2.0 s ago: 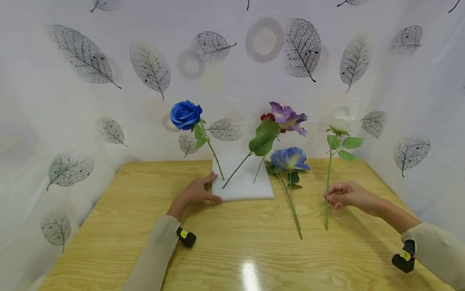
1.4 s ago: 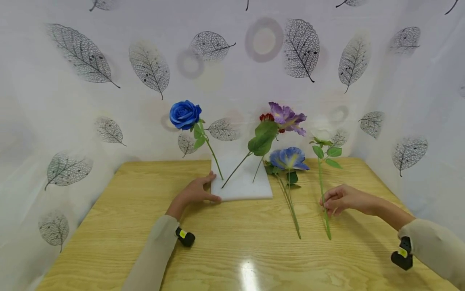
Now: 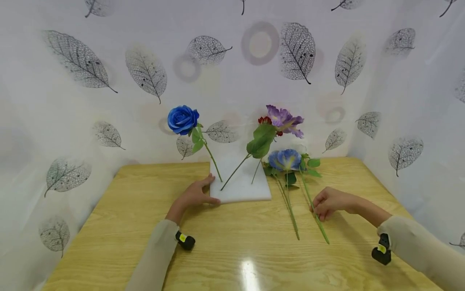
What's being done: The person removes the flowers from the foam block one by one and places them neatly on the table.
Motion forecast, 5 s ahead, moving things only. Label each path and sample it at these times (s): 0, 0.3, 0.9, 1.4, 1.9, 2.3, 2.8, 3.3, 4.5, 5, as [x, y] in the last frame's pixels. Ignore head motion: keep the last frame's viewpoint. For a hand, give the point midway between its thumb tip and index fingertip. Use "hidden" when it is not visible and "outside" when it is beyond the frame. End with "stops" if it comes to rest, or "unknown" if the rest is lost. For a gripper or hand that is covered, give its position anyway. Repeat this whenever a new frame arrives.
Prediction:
red flower with broad green leaves: [254, 150] [254, 150] [254, 150] [254, 150] [254, 150] [254, 150] [254, 150] [254, 150] [246, 147] [235, 144]
right hand: [315, 214] [317, 215] [313, 214] [312, 214] [311, 211] [305, 199] [270, 176] [243, 172] [228, 174] [222, 176]

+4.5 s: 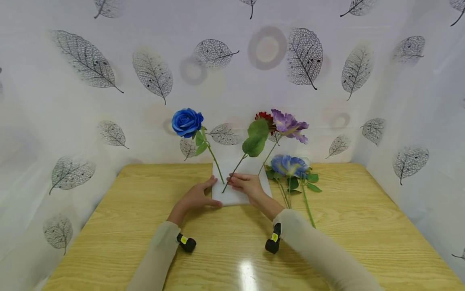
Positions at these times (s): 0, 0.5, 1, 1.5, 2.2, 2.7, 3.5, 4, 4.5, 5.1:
red flower with broad green leaves: [249, 150] [239, 147] [231, 147] [229, 147] [227, 145] [229, 144] [260, 146] [293, 149] [327, 153] [334, 164]
right hand: [230, 177] [224, 179] [221, 180] [220, 181] [220, 180] [225, 179] [260, 184] [291, 188] [319, 191] [332, 204]

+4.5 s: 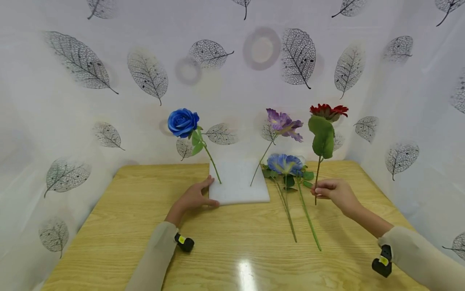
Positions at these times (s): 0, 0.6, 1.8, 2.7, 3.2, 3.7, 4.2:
red flower with broad green leaves: [321, 151] [328, 162] [321, 181] [314, 183] [314, 185] stops
right hand: [314, 189] [327, 201] [331, 217] [322, 216] stops

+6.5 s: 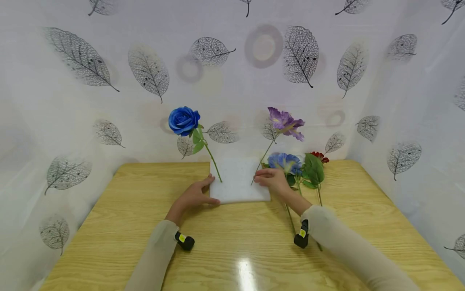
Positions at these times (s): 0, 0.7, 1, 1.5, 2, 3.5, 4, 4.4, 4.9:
purple flower with thin stem: [273, 141] [269, 140] [268, 139] [264, 138] [267, 139] [287, 138] [295, 136] [303, 135] [310, 133]
right hand: [255, 176] [252, 176] [252, 176] [251, 176] [252, 174] [276, 179] [287, 179] [294, 178] [301, 176]

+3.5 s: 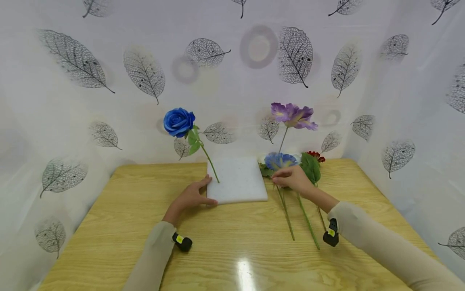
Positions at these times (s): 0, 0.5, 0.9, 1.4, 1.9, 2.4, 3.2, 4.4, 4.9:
purple flower with thin stem: [283, 138] [291, 136] [299, 134] [305, 133] [311, 134] [316, 142] [324, 158] [333, 167] [334, 171]
right hand: [273, 179] [283, 179] [291, 178] [297, 175] [304, 177] [312, 185] [327, 199] [338, 206] [340, 208]

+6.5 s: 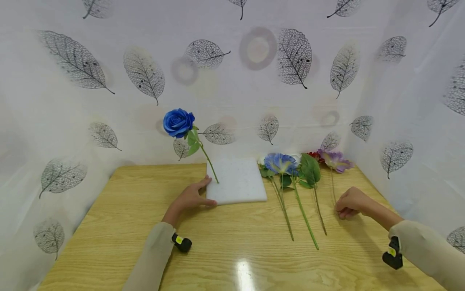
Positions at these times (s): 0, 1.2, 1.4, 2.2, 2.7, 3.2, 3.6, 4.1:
purple flower with thin stem: [332, 176] [323, 179] stops
right hand: [337, 210] [329, 212] [328, 214] [328, 215] [327, 210] [310, 197] [281, 182] [243, 174]

